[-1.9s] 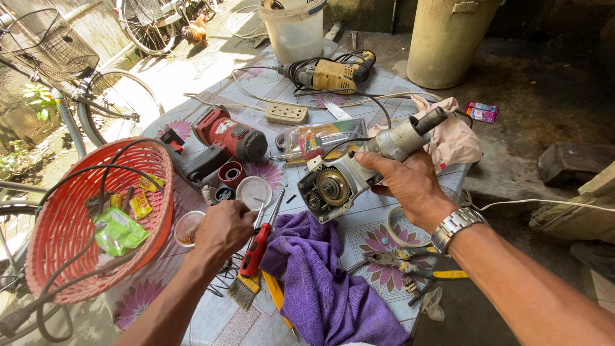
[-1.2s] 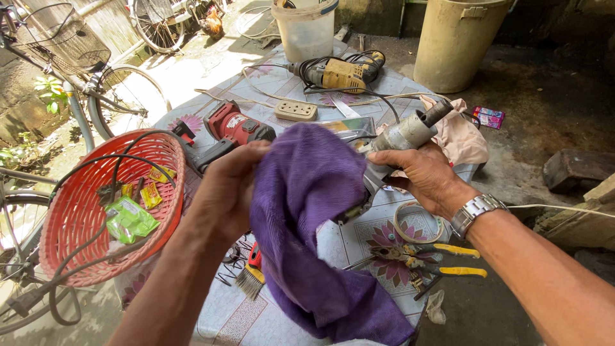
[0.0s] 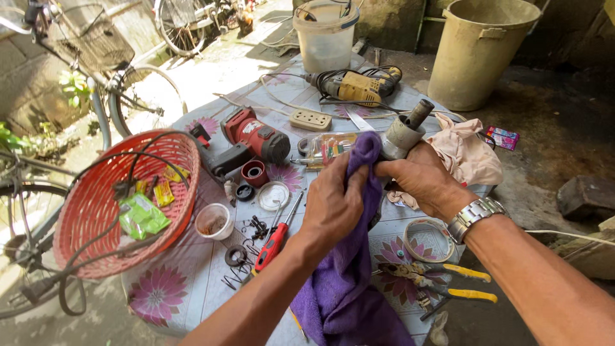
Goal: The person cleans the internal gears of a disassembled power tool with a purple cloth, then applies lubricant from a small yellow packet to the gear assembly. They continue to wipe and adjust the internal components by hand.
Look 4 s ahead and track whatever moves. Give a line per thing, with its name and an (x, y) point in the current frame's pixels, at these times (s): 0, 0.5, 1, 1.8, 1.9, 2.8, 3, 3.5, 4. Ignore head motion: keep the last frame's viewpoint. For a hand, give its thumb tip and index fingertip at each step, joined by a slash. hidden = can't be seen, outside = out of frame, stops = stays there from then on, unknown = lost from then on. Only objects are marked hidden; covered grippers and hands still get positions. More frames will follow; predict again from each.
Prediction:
metal gearbox housing of a power tool: (392, 154) (367, 172) (377, 169) (381, 176) (387, 171) (392, 178) (392, 178) (388, 177) (392, 161)
purple cloth: (344, 259) (339, 259) (326, 238) (337, 259) (342, 261) (341, 257) (337, 251) (340, 260) (348, 267)
left hand: (361, 170)/(357, 166) (337, 150)/(339, 153) (287, 159)/(300, 158) (328, 169)/(327, 167) (347, 172)/(345, 160) (335, 172)/(336, 166) (329, 165)/(334, 162) (346, 172)/(347, 166) (358, 195)/(358, 191)
right hand: (375, 172)/(373, 155) (353, 173)/(356, 153) (367, 165)/(368, 151) (374, 177)/(374, 160) (376, 170)/(375, 150) (392, 182)/(382, 160) (393, 180)/(385, 155) (385, 180)/(377, 159) (383, 170)/(376, 155)

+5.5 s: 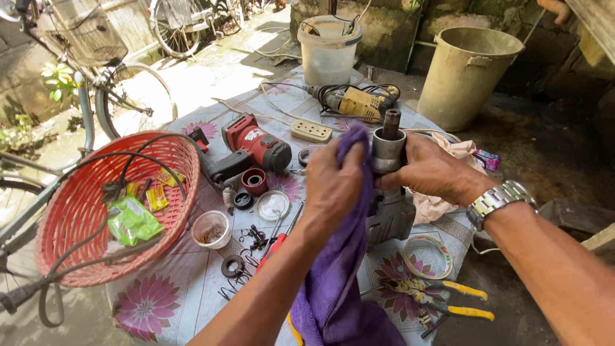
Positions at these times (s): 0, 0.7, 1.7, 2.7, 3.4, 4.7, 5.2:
metal gearbox housing of a power tool: (390, 187) (393, 184) (389, 175) (397, 176) (338, 204) (380, 175) (388, 177)
purple cloth: (338, 259) (348, 239) (354, 230) (361, 264) (355, 300) (357, 258) (359, 259)
left hand: (357, 148)/(352, 148) (390, 125)/(370, 99) (339, 94)/(344, 96) (363, 178)/(355, 173) (329, 200)/(333, 193) (345, 176)/(340, 167) (355, 166)/(354, 154)
right hand: (375, 187)/(368, 157) (378, 176)/(369, 146) (383, 185)/(371, 145) (373, 175)/(386, 156) (319, 227)/(330, 184) (365, 182)/(379, 153) (382, 187)/(380, 155)

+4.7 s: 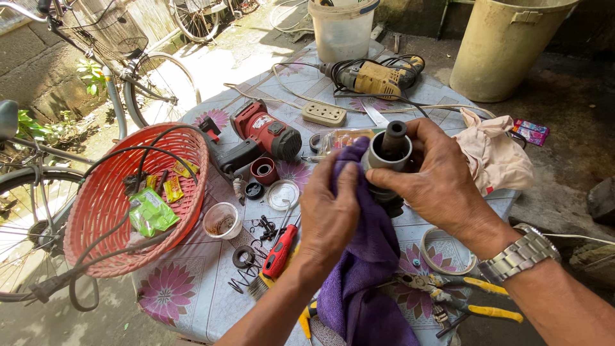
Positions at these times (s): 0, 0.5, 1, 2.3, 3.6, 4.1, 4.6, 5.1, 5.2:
metal gearbox housing of a power tool: (388, 165) (397, 167) (410, 167) (414, 162) (418, 186) (403, 199) (452, 148) (519, 97) (519, 99)
purple cloth: (363, 255) (364, 257) (372, 274) (395, 254) (373, 254) (357, 268) (336, 232) (373, 234) (373, 231)
left hand: (349, 167)/(346, 156) (359, 157)/(360, 142) (381, 162)/(374, 150) (394, 150)/(394, 138) (386, 141)/(399, 141) (341, 171)/(341, 172) (288, 138)/(299, 126) (409, 128)/(409, 97) (378, 126)/(381, 101)
right hand: (370, 174)/(387, 140) (389, 179)/(389, 142) (397, 171)/(422, 150) (419, 129)/(421, 115) (408, 147)/(407, 134) (372, 205)/(384, 195) (458, 96)/(463, 94) outside/(545, 2) outside/(573, 9)

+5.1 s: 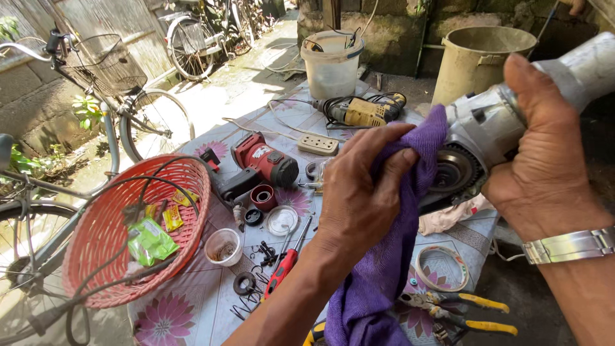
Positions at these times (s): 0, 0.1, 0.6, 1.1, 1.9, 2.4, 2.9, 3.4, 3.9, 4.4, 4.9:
metal gearbox housing of a power tool: (490, 130) (490, 131) (513, 124) (514, 131) (467, 148) (474, 147) (475, 165) (440, 195) (394, 216) (389, 222) (389, 218)
purple cloth: (380, 245) (380, 242) (378, 239) (364, 211) (389, 259) (369, 244) (383, 263) (359, 296) (351, 301) (363, 299) (271, 234)
left hand: (406, 154)/(404, 130) (380, 153)/(381, 132) (446, 123)/(459, 98) (375, 96)/(387, 81) (372, 169)/(396, 175) (346, 160)/(369, 169) (380, 187)/(384, 180) (343, 269)/(342, 267) (332, 264)/(333, 257) (337, 265)/(338, 263) (305, 253)/(307, 254)
right hand: (516, 57)/(501, 60) (538, 61)/(522, 66) (585, 33)/(532, 51) outside/(546, 55) (515, 70)/(493, 74) (526, 75)/(517, 89) (526, 102)/(525, 120) (465, 143)/(454, 156) (412, 180)/(405, 202) (397, 188)/(391, 205) (393, 193)/(390, 205)

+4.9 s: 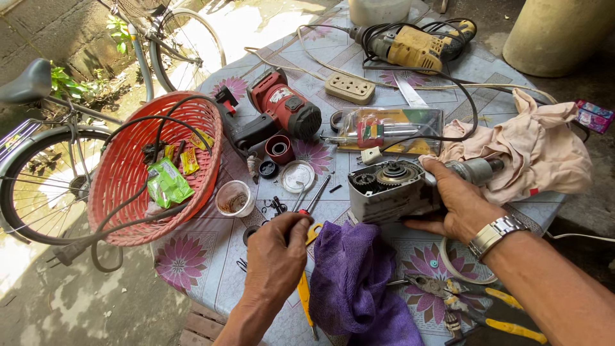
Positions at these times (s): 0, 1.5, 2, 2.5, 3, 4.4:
small yellow lubricant packet: (202, 139) (202, 139) (202, 139) (202, 139) (202, 139) (166, 139)
left hand: (305, 221)/(310, 220) (194, 159)/(198, 163) (174, 147)/(181, 154) (155, 164)/(163, 160) (187, 161)/(185, 166) (162, 144)/(155, 146)
right hand: (423, 159)/(418, 172) (423, 179)/(464, 204) (206, 132)/(218, 134) (196, 145)/(204, 148) (188, 160)/(192, 155) (185, 165)/(190, 157)

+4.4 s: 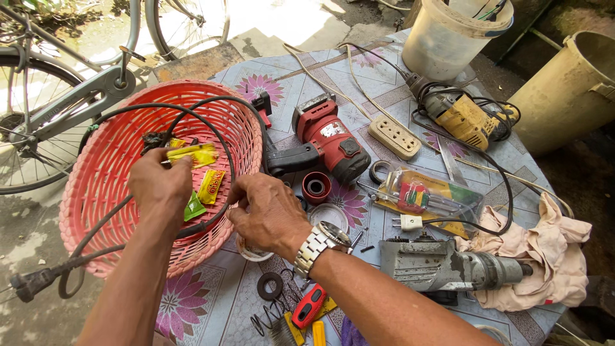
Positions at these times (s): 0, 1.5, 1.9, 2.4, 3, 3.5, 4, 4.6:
metal gearbox housing of a power tool: (447, 267) (447, 267) (447, 267) (447, 267) (447, 267) (446, 289) (466, 297) (456, 298)
small yellow lubricant packet: (194, 155) (422, 281) (413, 296) (417, 285) (389, 260) (386, 281) (425, 304) (440, 283)
left hand: (186, 159)/(173, 156) (432, 288)/(431, 274) (421, 296)/(418, 290) (421, 277)/(424, 272) (391, 239)/(395, 242) (384, 257)/(390, 263) (432, 284)/(425, 293) (453, 272)/(445, 268)
right hand: (230, 213)/(235, 202) (426, 296)/(418, 287) (414, 307)/(410, 307) (419, 297)/(416, 294) (426, 249)/(428, 238) (426, 309)/(435, 289) (458, 336)/(475, 326) (478, 329)/(502, 303)

